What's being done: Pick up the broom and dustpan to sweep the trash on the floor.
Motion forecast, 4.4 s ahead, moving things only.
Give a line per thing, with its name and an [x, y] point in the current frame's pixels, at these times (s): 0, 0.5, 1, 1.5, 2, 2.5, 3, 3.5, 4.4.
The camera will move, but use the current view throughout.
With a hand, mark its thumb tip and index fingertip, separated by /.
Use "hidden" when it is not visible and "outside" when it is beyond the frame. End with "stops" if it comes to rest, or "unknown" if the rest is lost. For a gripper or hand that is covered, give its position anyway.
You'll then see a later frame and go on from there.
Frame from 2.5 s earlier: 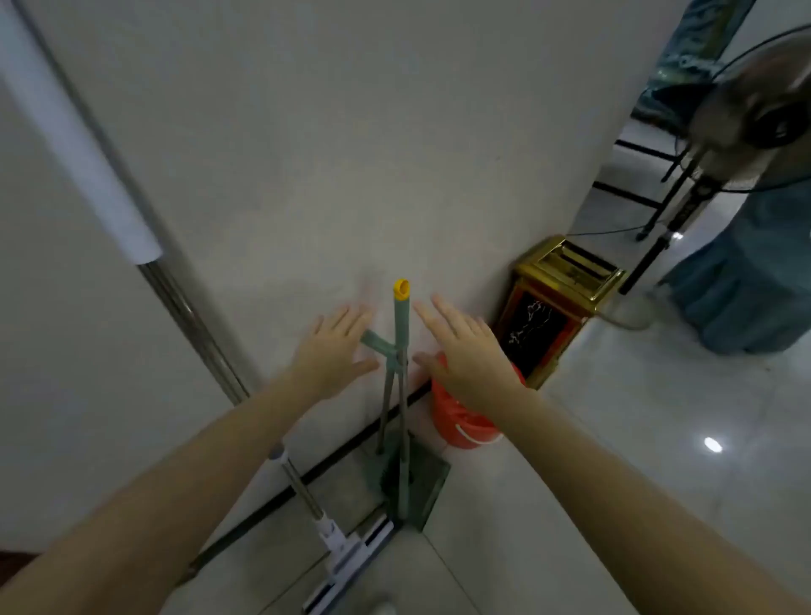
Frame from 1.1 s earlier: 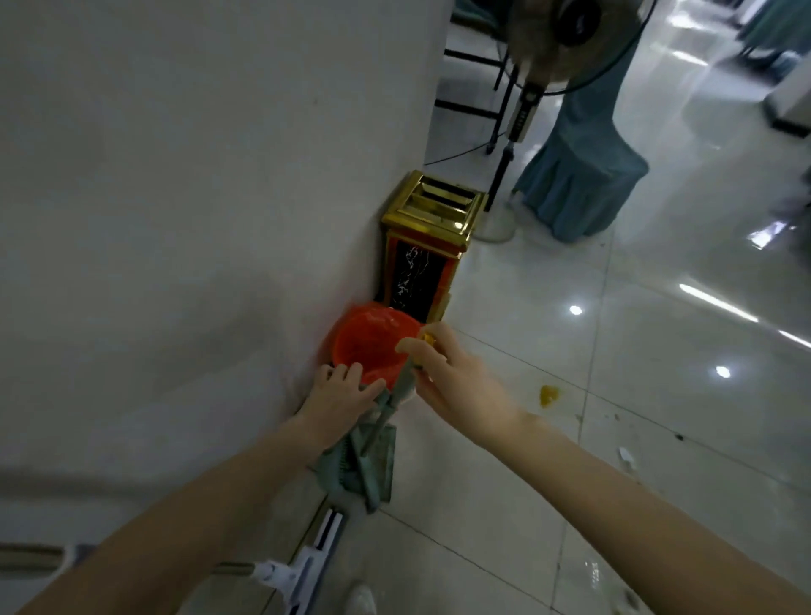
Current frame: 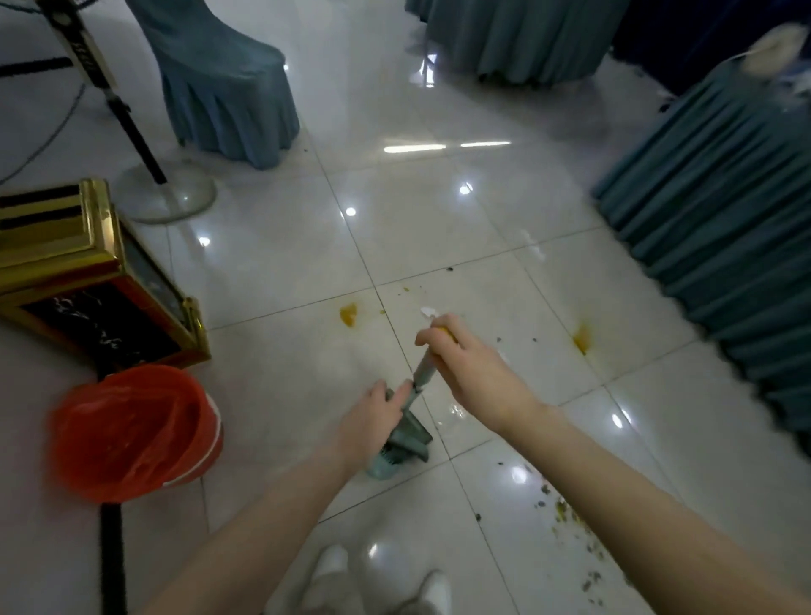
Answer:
green broom with metal handle: [417, 383] [414, 385] [418, 385] [421, 387] [436, 407] [448, 456] [454, 488] [480, 444] [493, 256]
green long-handled dustpan: [398, 444] [395, 445] [394, 452] [392, 449] [392, 446] [402, 456] [401, 452] [389, 450] [466, 294]
left hand: [407, 409]/[409, 382] [399, 412]/[407, 381] [402, 410]/[411, 382] [391, 413]/[400, 383] [390, 415]/[399, 385] [403, 431]/[412, 397] [393, 447]/[403, 412] [376, 414]/[384, 384] [428, 285]/[427, 265]
right hand: [445, 367]/[420, 339] [445, 361]/[423, 340] [449, 347]/[433, 338] [465, 335]/[449, 324] [479, 415]/[460, 397] [482, 524]/[476, 490] [489, 588]/[480, 546] [526, 570]/[526, 526] [530, 289]/[522, 285]

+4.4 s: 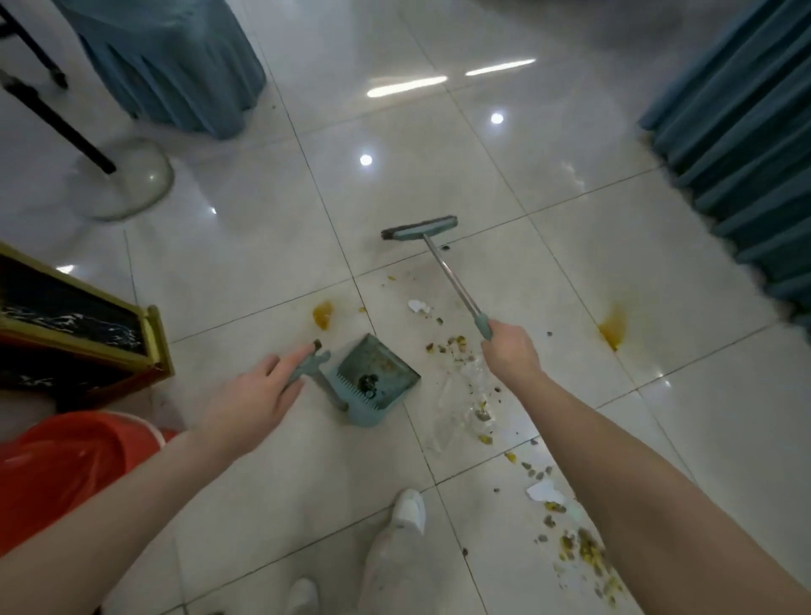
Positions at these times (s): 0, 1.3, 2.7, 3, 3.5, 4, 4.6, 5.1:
green broom with metal handle: [451, 276] [440, 350] [472, 478] [491, 366] [513, 413] [513, 613] [611, 456] [603, 509]
green long-handled dustpan: [365, 383] [338, 435] [297, 544] [352, 482] [384, 435] [338, 568] [454, 567] [471, 550]
left hand: [300, 377]/[306, 338] [272, 411]/[273, 370] [229, 483]/[238, 442] [277, 427]/[284, 385] [318, 400]/[325, 362] [277, 491]/[289, 451] [366, 496]/[374, 448] [386, 503]/[393, 457]
right hand: [493, 341]/[485, 330] [489, 429]/[484, 404] [530, 611]/[527, 569] [537, 446]/[520, 418] [559, 514]/[540, 485] outside [647, 551]/[628, 514] outside

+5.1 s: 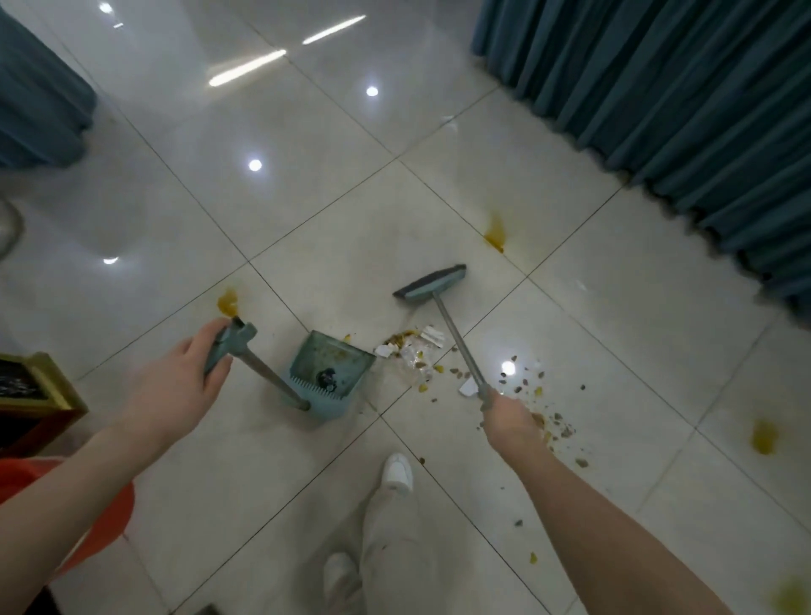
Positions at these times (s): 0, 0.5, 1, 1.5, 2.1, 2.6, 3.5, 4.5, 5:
green broom with metal handle: [456, 336] [463, 499] [351, 410] [324, 396] [465, 513] [452, 486] [492, 434] [594, 388] [590, 398]
green long-handled dustpan: [323, 377] [266, 514] [229, 558] [233, 506] [246, 544] [260, 555] [325, 448] [453, 431] [505, 360]
left hand: [229, 355]/[226, 320] [163, 486]/[158, 442] [103, 556]/[93, 507] [127, 521]/[110, 481] [132, 515]/[124, 466] [142, 518]/[135, 475] [238, 426]/[236, 385] [371, 363]/[379, 330] [440, 306]/[450, 281]
right hand: [494, 408]/[491, 407] [512, 613]/[505, 583] [422, 476]/[410, 461] [398, 426]/[379, 420] outside/[550, 586] [543, 590]/[531, 548] [562, 528]/[551, 510] [627, 471]/[615, 450] [604, 487]/[592, 477]

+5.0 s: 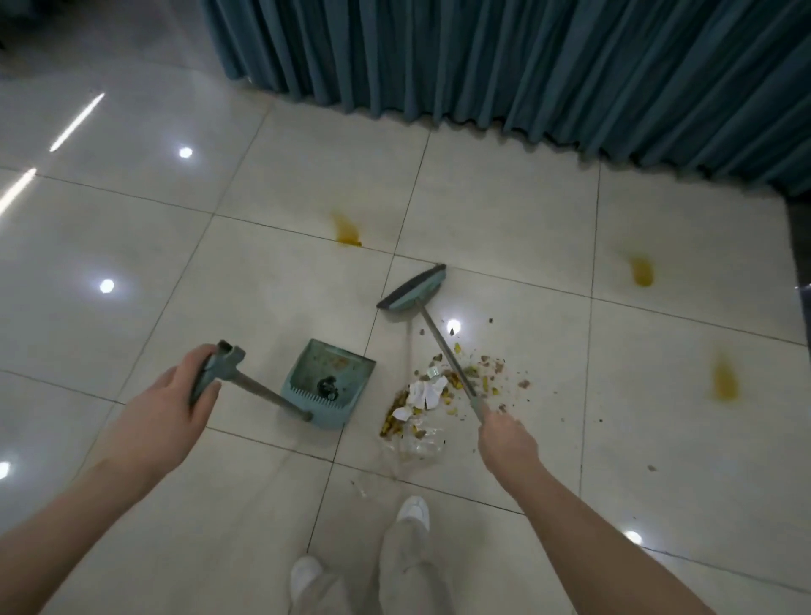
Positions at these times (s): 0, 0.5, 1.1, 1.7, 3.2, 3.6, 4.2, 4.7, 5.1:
green broom with metal handle: [447, 354] [452, 471] [343, 355] [352, 422] [439, 404] [380, 459] [559, 379] [494, 479] [429, 500]
green long-handled dustpan: [323, 385] [286, 400] [201, 402] [186, 394] [347, 308] [327, 276] [430, 311] [445, 330] [414, 335]
left hand: [216, 382]/[214, 350] [180, 349]/[186, 319] [117, 342]/[126, 310] [124, 336]/[134, 305] [329, 220]/[349, 197] [337, 199]/[363, 182] [415, 218]/[441, 200] [455, 234]/[483, 218] [451, 242]/[485, 231]
right hand: [493, 427]/[485, 421] [494, 611]/[494, 551] [367, 437]/[376, 420] [376, 524]/[380, 501] [428, 496]/[424, 477] [328, 578]/[351, 548] [539, 457]/[540, 432] [437, 577]/[446, 565] [362, 587]/[378, 567]

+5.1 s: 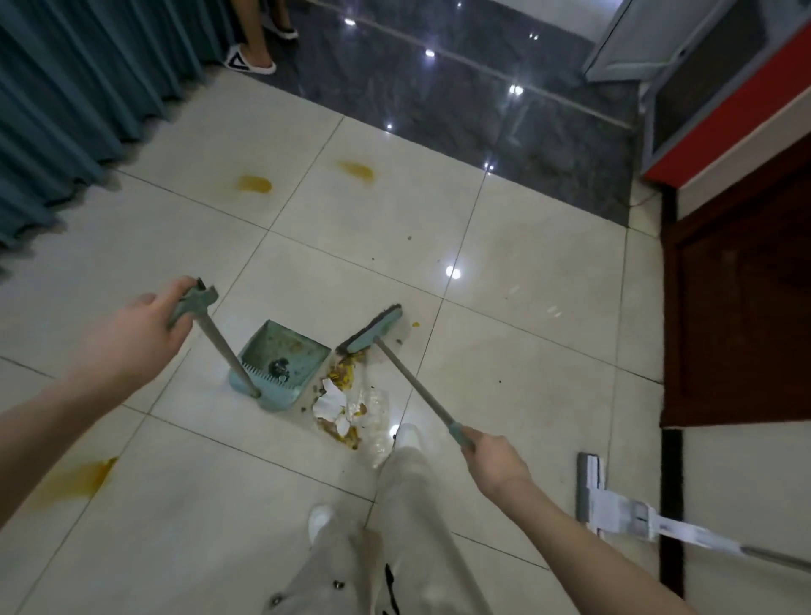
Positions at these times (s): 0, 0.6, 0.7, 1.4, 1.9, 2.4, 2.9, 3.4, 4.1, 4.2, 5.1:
green broom with metal handle: [413, 382] [429, 218] [429, 205] [409, 253] [396, 334] [426, 218] [433, 285] [423, 324] [428, 305] [415, 316] [447, 264]
green long-handled dustpan: [276, 368] [319, 282] [327, 260] [318, 244] [270, 253] [322, 242] [334, 236] [323, 255] [329, 254] [319, 239] [359, 199]
left hand: [190, 309]/[189, 276] [223, 238]/[221, 206] [233, 226]/[230, 194] [249, 210]/[244, 187] [227, 211]/[229, 187] [248, 203]/[252, 182] [286, 190]/[288, 170] [282, 194]/[291, 175] [272, 182]/[282, 162] [278, 171]/[290, 154] [348, 125]/[362, 112]
right hand: [465, 439]/[453, 428] [457, 256]/[454, 256] [452, 236]/[448, 235] [436, 300]/[428, 295] [418, 402]/[415, 379] [446, 259]/[443, 258] [451, 338]/[445, 332] [437, 388]/[436, 375] [429, 364]/[427, 362] [408, 385]/[409, 384] [432, 321]/[438, 319]

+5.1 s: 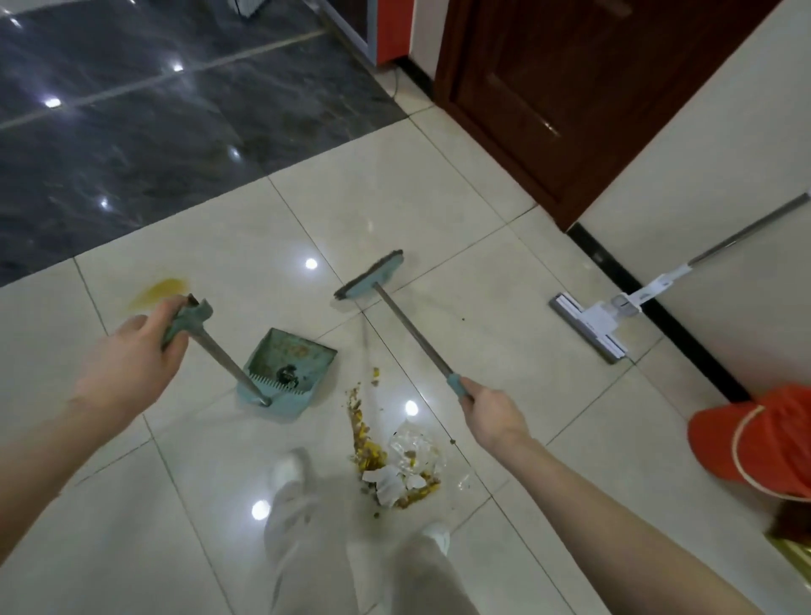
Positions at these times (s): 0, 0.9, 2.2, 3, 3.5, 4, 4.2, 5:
green broom with metal handle: [411, 328] [380, 270] [340, 161] [374, 190] [388, 141] [369, 217] [355, 260] [301, 375]
green long-handled dustpan: [283, 374] [281, 228] [260, 133] [290, 127] [293, 126] [280, 139] [254, 161] [187, 319]
left hand: [184, 329]/[181, 298] [218, 185]/[224, 162] [230, 87]/[241, 71] [259, 78]/[271, 62] [263, 86]/[276, 73] [243, 90]/[256, 76] [225, 109]/[239, 92] [160, 193]/[178, 173]
right hand: [463, 390]/[456, 377] [385, 326]/[384, 318] [360, 196]/[358, 197] [376, 242]/[383, 242] [396, 164]/[398, 179] [360, 264]/[364, 263] [337, 319]/[345, 313] [280, 459]/[290, 450]

